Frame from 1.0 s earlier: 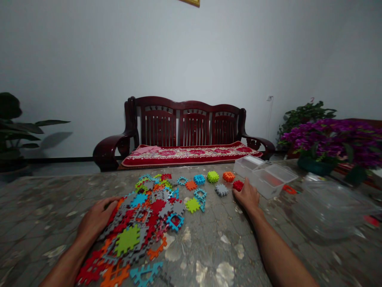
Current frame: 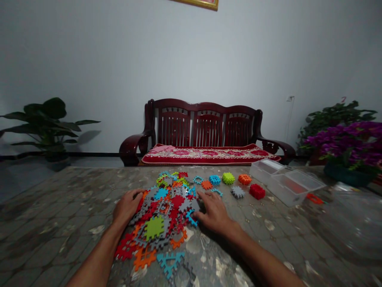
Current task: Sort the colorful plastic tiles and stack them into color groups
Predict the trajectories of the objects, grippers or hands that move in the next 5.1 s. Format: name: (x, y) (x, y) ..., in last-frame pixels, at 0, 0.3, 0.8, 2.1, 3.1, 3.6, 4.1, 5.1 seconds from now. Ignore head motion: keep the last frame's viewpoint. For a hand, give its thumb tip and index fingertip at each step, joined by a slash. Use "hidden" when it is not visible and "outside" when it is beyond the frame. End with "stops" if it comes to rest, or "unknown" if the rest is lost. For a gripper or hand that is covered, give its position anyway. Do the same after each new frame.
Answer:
blue hollow square tile: (217, 193) (217, 193) (217, 193) (217, 193) (203, 198) (215, 190) (219, 190) (218, 193)
right hand: (197, 213)/(196, 193) (198, 214)/(195, 194) (221, 191)/(224, 180) (219, 199)/(218, 196) (207, 202)/(205, 197) (218, 195)/(217, 187) (222, 193)/(221, 186) (223, 198)/(220, 191)

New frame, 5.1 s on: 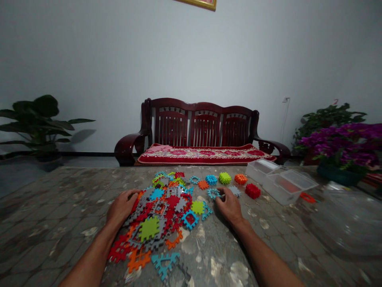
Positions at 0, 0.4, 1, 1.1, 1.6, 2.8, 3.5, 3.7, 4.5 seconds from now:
blue hollow square tile: (214, 193) (212, 192) (201, 196) stops
gray square tile: (180, 205) (180, 205) (180, 205) (180, 205) (180, 205) (179, 201) (236, 186) (233, 189) (233, 188)
right hand: (219, 198)/(216, 191) (216, 196)/(214, 190) (204, 203)/(198, 199) (197, 205)/(192, 201) (185, 206)/(182, 206) (188, 198)/(186, 190) (241, 186)/(240, 184) (241, 189)/(238, 187) (231, 192)/(236, 183)

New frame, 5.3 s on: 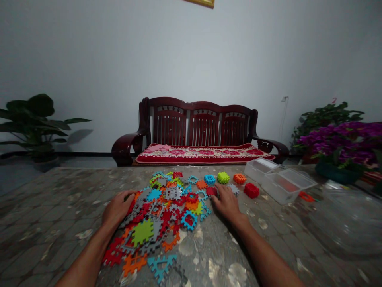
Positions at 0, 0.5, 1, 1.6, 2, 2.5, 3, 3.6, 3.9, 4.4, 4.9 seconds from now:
stack of red tiles: (251, 191) (251, 191) (251, 191) (251, 191) (251, 191) (251, 191) (251, 189) (246, 184) (245, 183) (244, 182) (246, 186)
red square tile: (211, 191) (209, 190) (216, 208) (217, 208) (252, 182) (251, 186) (250, 187) (245, 183) (244, 180) (243, 180) (246, 183)
right hand: (214, 194)/(214, 185) (209, 192)/(211, 183) (223, 215)/(216, 196) (220, 213)/(218, 198) (251, 184)/(255, 176) (249, 192)/(257, 179) (251, 195)/(255, 182) (247, 190)/(249, 182) (245, 189)/(249, 182) (244, 187)/(247, 182) (246, 191)/(250, 181)

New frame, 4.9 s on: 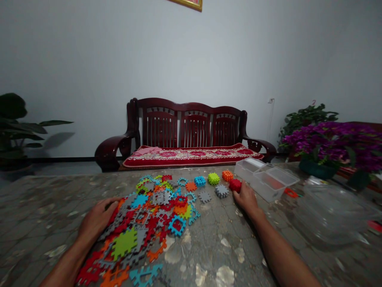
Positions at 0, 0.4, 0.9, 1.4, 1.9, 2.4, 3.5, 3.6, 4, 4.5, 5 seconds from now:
orange square tile: (181, 208) (181, 208) (181, 208) (180, 207) (193, 199) (195, 198) (229, 171) stops
right hand: (236, 190)/(240, 181) (238, 187)/(242, 178) (191, 210)/(189, 206) (183, 213)/(185, 210) (199, 193)/(197, 199) (201, 203)/(197, 189) (230, 174)/(235, 167) (229, 173)/(234, 167) (229, 174)/(234, 170) (218, 180)/(214, 175) (189, 221)/(186, 206)

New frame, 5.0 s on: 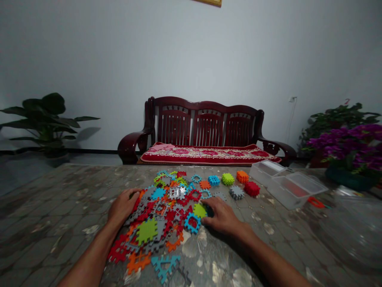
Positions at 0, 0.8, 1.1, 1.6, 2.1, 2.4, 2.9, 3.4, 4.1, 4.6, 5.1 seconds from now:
lime green square tile: (200, 210) (202, 210) (203, 211) (205, 210) (207, 202) (208, 203) (216, 196) (217, 195) (219, 188) (228, 176) (228, 175)
right hand: (204, 219)/(200, 203) (206, 218)/(206, 208) (206, 220)/(205, 204) (207, 219)/(208, 205) (209, 207)/(213, 201) (210, 207)/(214, 204) (220, 196)/(217, 192) (220, 202)/(219, 191) (221, 192)/(223, 182) (228, 177)/(234, 171) (228, 178)/(230, 173)

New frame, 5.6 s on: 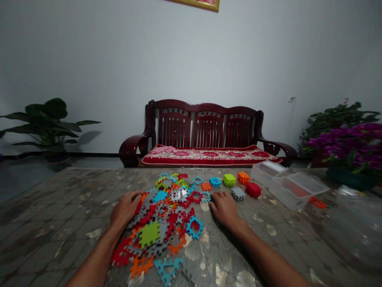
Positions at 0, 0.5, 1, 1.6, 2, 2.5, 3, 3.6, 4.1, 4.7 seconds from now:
lime green square tile: (150, 234) (150, 234) (150, 234) (163, 217) (226, 176) (230, 174) (213, 194) (203, 201) stops
blue solid square tile: (161, 196) (161, 196) (161, 196) (161, 196) (161, 196) (161, 196) (161, 196) (161, 196) (161, 196) (188, 183)
right hand: (211, 202)/(209, 199) (202, 197)/(199, 192) (164, 234)/(161, 213) (165, 228)/(163, 209) (223, 178)/(227, 171) (228, 175)/(234, 170) (212, 196)/(215, 187) (203, 194)/(199, 193) (165, 195)/(169, 196) (193, 182)/(192, 180)

